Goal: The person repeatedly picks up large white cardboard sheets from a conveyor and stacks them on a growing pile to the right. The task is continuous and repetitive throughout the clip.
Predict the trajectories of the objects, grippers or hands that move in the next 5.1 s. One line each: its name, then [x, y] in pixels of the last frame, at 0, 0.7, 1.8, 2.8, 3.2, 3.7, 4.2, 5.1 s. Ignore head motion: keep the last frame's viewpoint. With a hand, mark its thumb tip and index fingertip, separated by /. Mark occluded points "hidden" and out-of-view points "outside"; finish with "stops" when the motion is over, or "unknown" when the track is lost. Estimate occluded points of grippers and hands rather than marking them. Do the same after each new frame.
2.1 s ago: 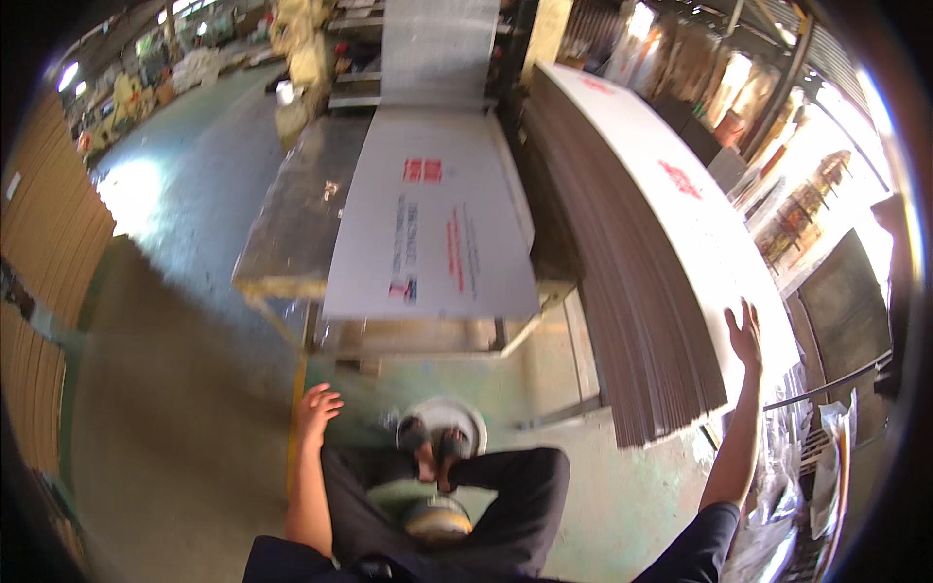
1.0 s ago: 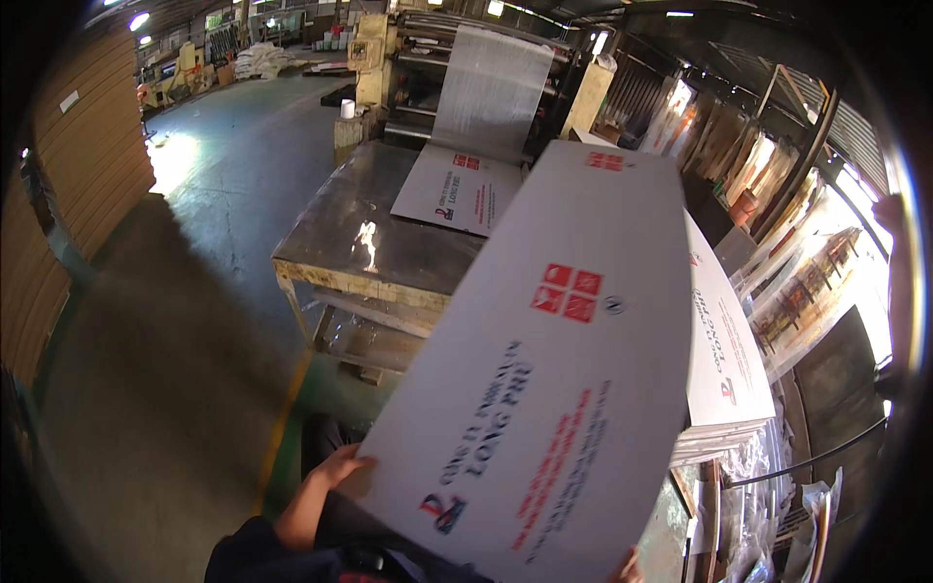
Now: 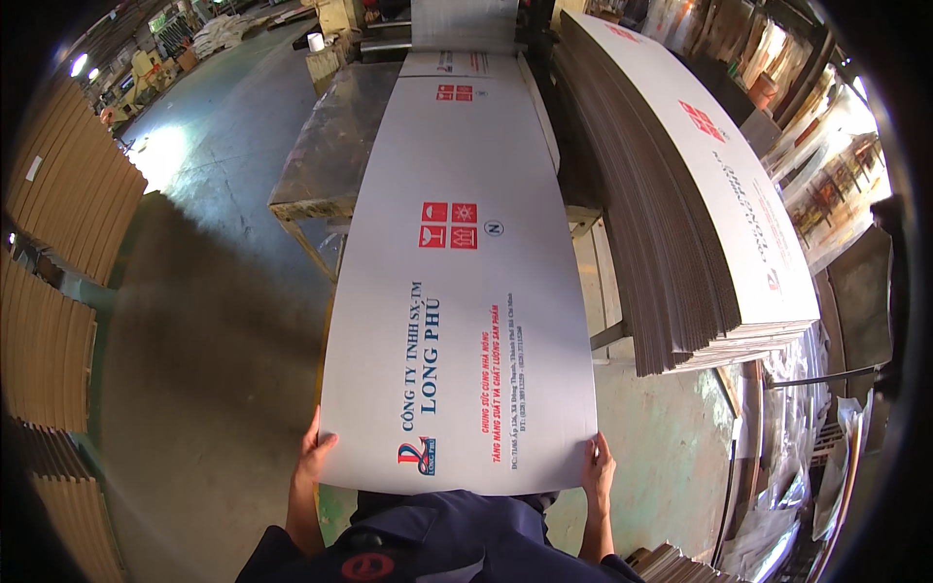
white printed cardboard sheet: [459, 229] [467, 147] [476, 75] [476, 75] [476, 75] [476, 75] hidden hidden
white printed cardboard sheet: [703, 128] [703, 128] [703, 128] [650, 144] [540, 163] [440, 216] [460, 153] [464, 95]
left hand: [337, 437]/[324, 405] [353, 316]/[342, 293] [504, 399]/[512, 387] [495, 314]/[504, 311] [369, 384]/[372, 366] [325, 440]/[313, 412] [350, 329]/[337, 308] [377, 311]/[383, 314]
right hand: [591, 444]/[599, 434] [581, 320]/[585, 320] [714, 291]/[746, 277] [682, 400]/[714, 367] [628, 460]/[675, 446] [572, 444]/[589, 427] [578, 337]/[589, 329] [670, 294]/[697, 260]

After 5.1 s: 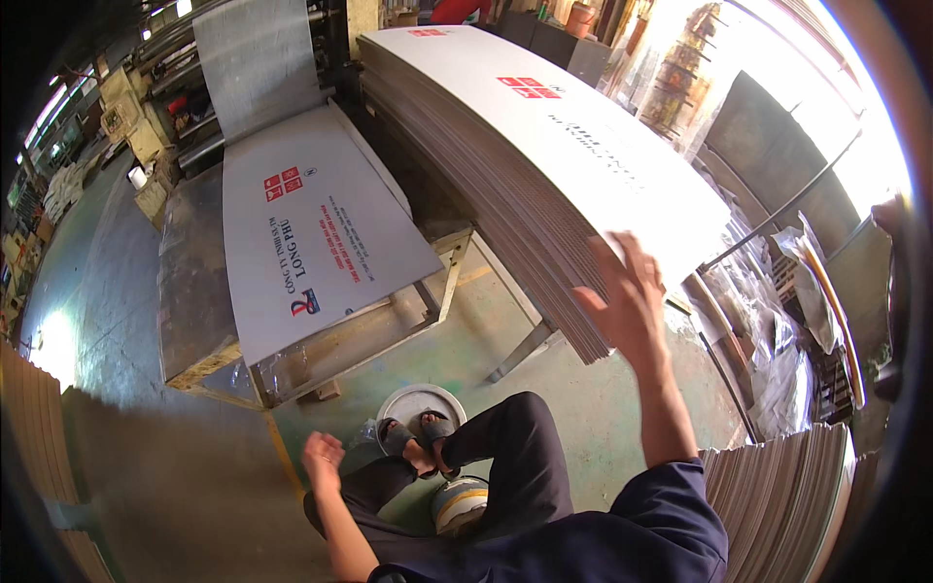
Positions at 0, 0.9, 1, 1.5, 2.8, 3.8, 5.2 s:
white printed cardboard sheet: [536, 93] [486, 185] [471, 189] [310, 299] [287, 236] [199, 205] [199, 205]
white printed cardboard sheet: hidden [540, 94] [540, 94] [540, 94] [540, 94] [540, 94] [327, 321]
left hand: [314, 436]/[321, 434] [393, 477]/[394, 461] [389, 489]/[388, 470] [334, 541]/[309, 523] [295, 465]/[280, 455] [451, 461]/[453, 452] [345, 572]/[315, 547]
right hand: [587, 287]/[600, 241] [693, 390]/[712, 364] [683, 402]/[701, 381] [544, 405]/[560, 385] [492, 344]/[503, 344] [613, 297]/[629, 250] [558, 442]/[562, 409]

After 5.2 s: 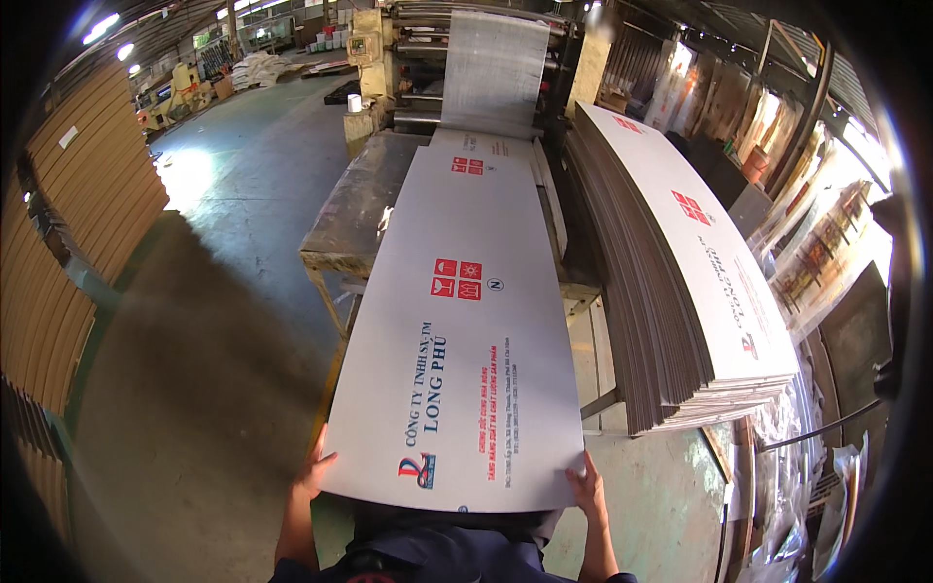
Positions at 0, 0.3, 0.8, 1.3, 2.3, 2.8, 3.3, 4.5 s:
white printed cardboard sheet: [466, 281] [470, 301] [478, 254] [479, 217] [496, 169] stops
white printed cardboard sheet: [692, 211] [692, 211] [692, 211] [692, 211] [692, 211] [692, 211] [696, 221] [477, 241]
left hand: [336, 454]/[328, 425] [333, 486]/[323, 455] [358, 409]/[348, 384] [377, 343]/[367, 324] [484, 429]/[490, 423] [486, 443]/[491, 440] [581, 394]/[587, 385] [356, 392]/[348, 371]
right hand: [569, 470]/[587, 449] [572, 505]/[589, 486] [579, 427]/[591, 414] [568, 360]/[577, 354] [701, 365]/[717, 347] [707, 377]/[728, 357] [708, 385]/[709, 367] [564, 416]/[583, 404]

